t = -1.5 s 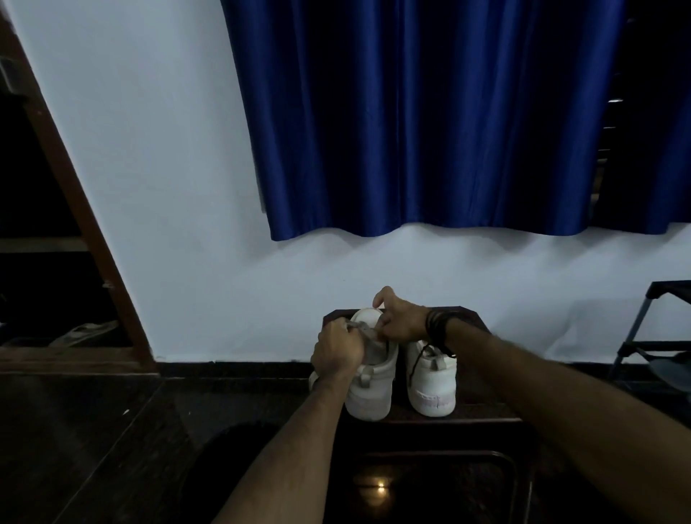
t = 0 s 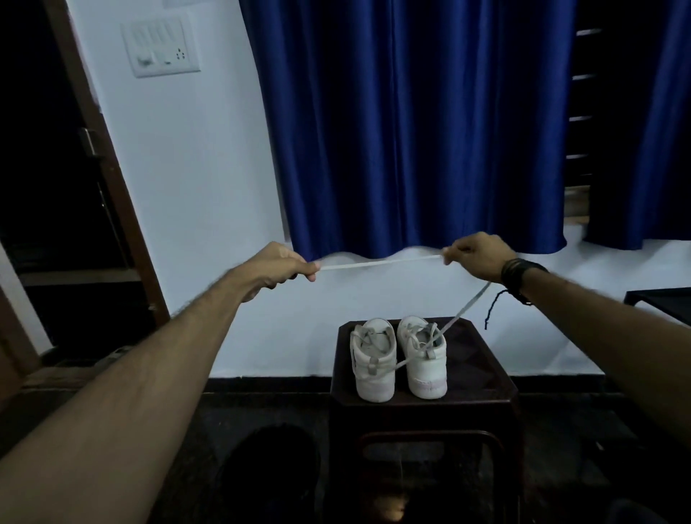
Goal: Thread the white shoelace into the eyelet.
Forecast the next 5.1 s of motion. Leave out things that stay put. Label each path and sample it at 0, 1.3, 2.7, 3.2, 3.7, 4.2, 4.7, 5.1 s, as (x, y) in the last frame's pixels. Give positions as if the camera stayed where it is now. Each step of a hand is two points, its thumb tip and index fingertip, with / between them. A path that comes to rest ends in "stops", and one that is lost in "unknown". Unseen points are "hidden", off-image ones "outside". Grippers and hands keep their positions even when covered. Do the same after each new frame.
white shoelace: (416, 258) (402, 399) (404, 466) (406, 465) (405, 468) (403, 475) stops
left hand: (321, 264)/(311, 280) (370, 266)/(369, 285) (375, 329)/(382, 330) (369, 330)/(376, 322) (371, 329)/(380, 322) (371, 330)/(381, 332) (377, 333)/(384, 333) (375, 332)/(383, 325)
right hand: (444, 251)/(444, 265) (379, 314)/(378, 280) (406, 314)/(406, 316) (397, 318)/(392, 323) (391, 319)/(390, 322) (403, 318)/(406, 319) stops

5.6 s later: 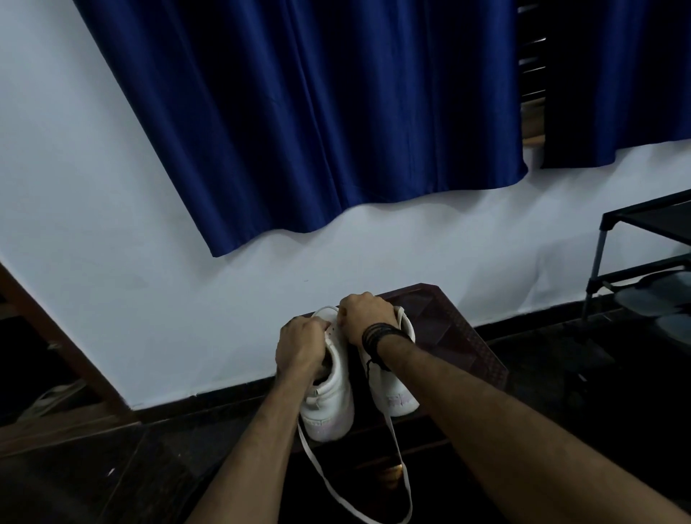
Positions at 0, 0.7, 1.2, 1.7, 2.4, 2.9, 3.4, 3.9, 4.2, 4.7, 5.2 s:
white shoelace: (399, 459) (400, 457) (400, 451) (400, 436) (401, 439) (402, 441) (402, 445) (403, 439) (411, 446) (372, 429) (343, 401)
left hand: (324, 326)/(327, 339) (319, 330)/(324, 346) (301, 350)/(311, 348) (304, 344)/(317, 337) (307, 333)/(328, 325) (311, 326)/(327, 321) (305, 323)/(317, 324) (309, 327)/(320, 327) (281, 305)/(290, 305) (310, 344)/(302, 327) (306, 350)/(285, 347)
right hand: (352, 311)/(345, 312) (350, 310)/(345, 309) (341, 318)/(329, 317) (339, 322)/(328, 323) (341, 324)/(333, 325) (337, 325)/(334, 315) (334, 316)/(326, 318) (333, 324)/(336, 336) (311, 341)/(322, 331) (316, 285)/(311, 302) (271, 211)/(269, 238)

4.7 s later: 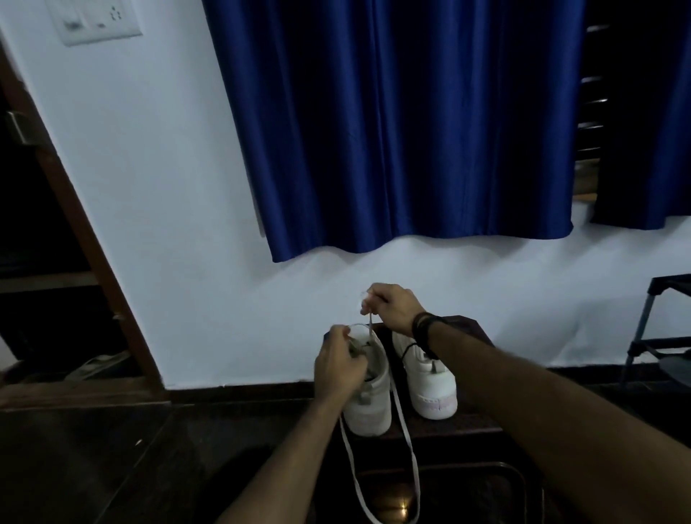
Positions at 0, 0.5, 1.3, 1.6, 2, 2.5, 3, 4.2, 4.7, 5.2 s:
white shoelace: (407, 438) (400, 396) (415, 435) (415, 430) (415, 430) (415, 430) (404, 404) (397, 369) (393, 372) (392, 305)
left hand: (359, 351)/(353, 334) (354, 355)/(335, 349) (358, 360)/(338, 358) (357, 363)/(339, 359) (348, 360)/(331, 357) (339, 362)/(331, 364) (343, 360)/(334, 363) (345, 368)/(342, 367) (350, 344)/(356, 354) (376, 389)/(380, 373)
right hand: (372, 299)/(366, 313) (360, 232)/(356, 253) (379, 325)/(385, 315) (372, 342)/(392, 343) (382, 340)/(397, 331) (383, 352)/(403, 355) (384, 313)/(387, 331) (397, 356)/(417, 341) (391, 334)/(405, 335) (366, 239)/(367, 257)

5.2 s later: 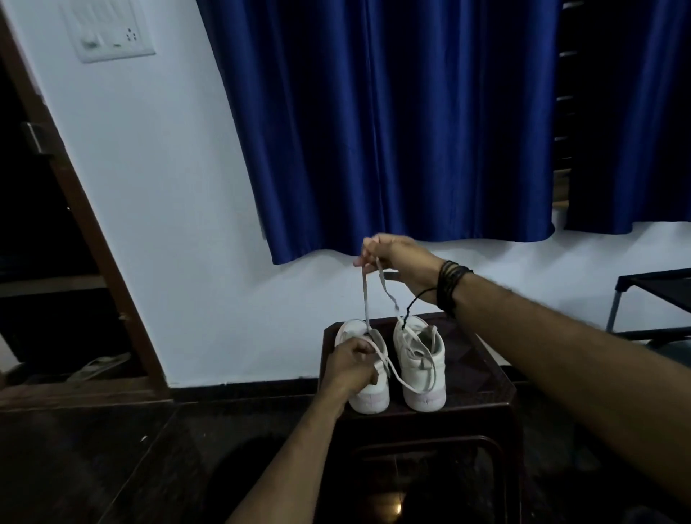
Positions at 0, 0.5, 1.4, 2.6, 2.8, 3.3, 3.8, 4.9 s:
white shoelace: (385, 297) (347, 289) (407, 349) (383, 320) (378, 319) (359, 305) (375, 257) (362, 340)
left hand: (372, 371)/(375, 357) (377, 376)/(363, 361) (348, 339)/(346, 333) (371, 343)/(368, 350) (372, 333)/(373, 338) (346, 271)/(351, 278) (357, 190)/(363, 198) (367, 297)/(364, 312)
right hand: (363, 242)/(364, 257) (325, 202)/(343, 217) (373, 327)/(380, 308) (395, 312)/(385, 326) (377, 317)/(388, 328) (379, 339)/(384, 311) (388, 346)/(389, 313) (384, 344)/(388, 318)

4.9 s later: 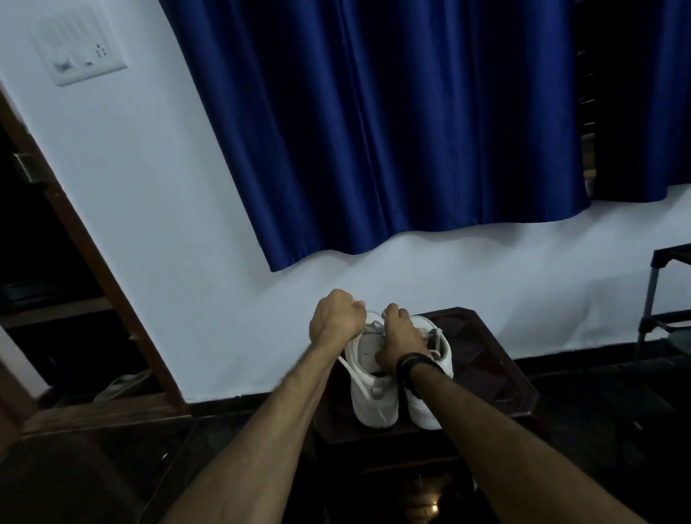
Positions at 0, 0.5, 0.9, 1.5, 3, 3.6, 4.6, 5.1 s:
white sneaker: (373, 373) (373, 375) (366, 372) (358, 370) (360, 372) (360, 372) (359, 373) (344, 366)
white shoelace: (355, 351) (368, 333) (348, 339) (342, 340) (345, 327) (343, 313) (383, 349) (343, 330)
left hand: (359, 302)/(356, 319) (354, 363)/(348, 359) (344, 374)/(348, 374) (340, 381)/(342, 380) (343, 376)/(349, 375) (344, 379)/(348, 376) (342, 378)/(344, 371) (330, 395)/(332, 398)
right hand: (383, 353)/(386, 322) (385, 328)/(396, 309) (364, 323)/(354, 296) (347, 334)/(357, 335) (352, 315)/(354, 312) (346, 293)/(356, 311) (432, 340)/(446, 328) (353, 332)/(349, 308)

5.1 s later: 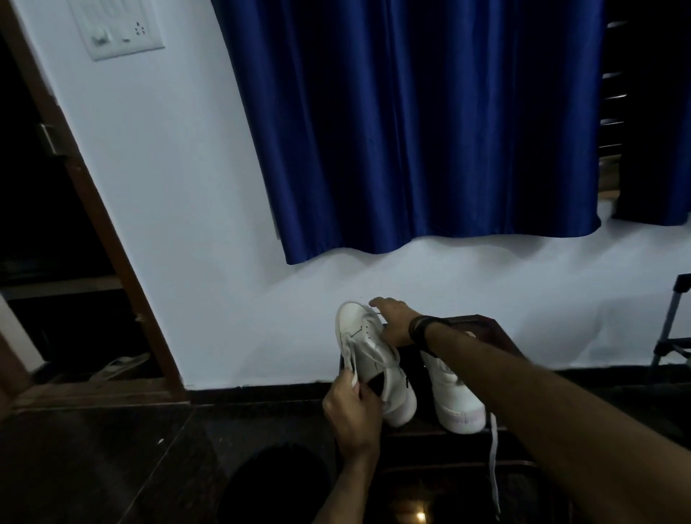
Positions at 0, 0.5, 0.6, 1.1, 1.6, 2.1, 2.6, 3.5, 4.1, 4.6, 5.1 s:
white sneaker: (375, 363) (386, 366) (387, 366) (389, 368) (388, 375) (388, 375) (391, 378) (384, 357) (392, 368) (394, 371) (396, 373)
white shoelace: (370, 327) (384, 302) (381, 295) (373, 276) (399, 279) (418, 293) (405, 337) (373, 322) (375, 338) stops
left hand: (356, 391)/(360, 395) (371, 385)/(378, 376) (372, 385)/(379, 374) (372, 382)/(377, 366) (357, 279)/(347, 298) (306, 268)/(290, 275) (383, 349)/(357, 339) (367, 369)/(368, 358) (359, 349)/(358, 348) (363, 348)/(362, 344) (365, 346)/(362, 345)
right hand: (379, 331)/(374, 306) (382, 270)/(382, 287) (378, 257)/(378, 275) (365, 211)/(360, 233) (402, 226)/(400, 234) (434, 233)/(434, 243) (408, 324)/(414, 314) (369, 304)/(368, 311) (386, 331)/(379, 337) (383, 348)/(385, 320) (383, 342)/(387, 330)

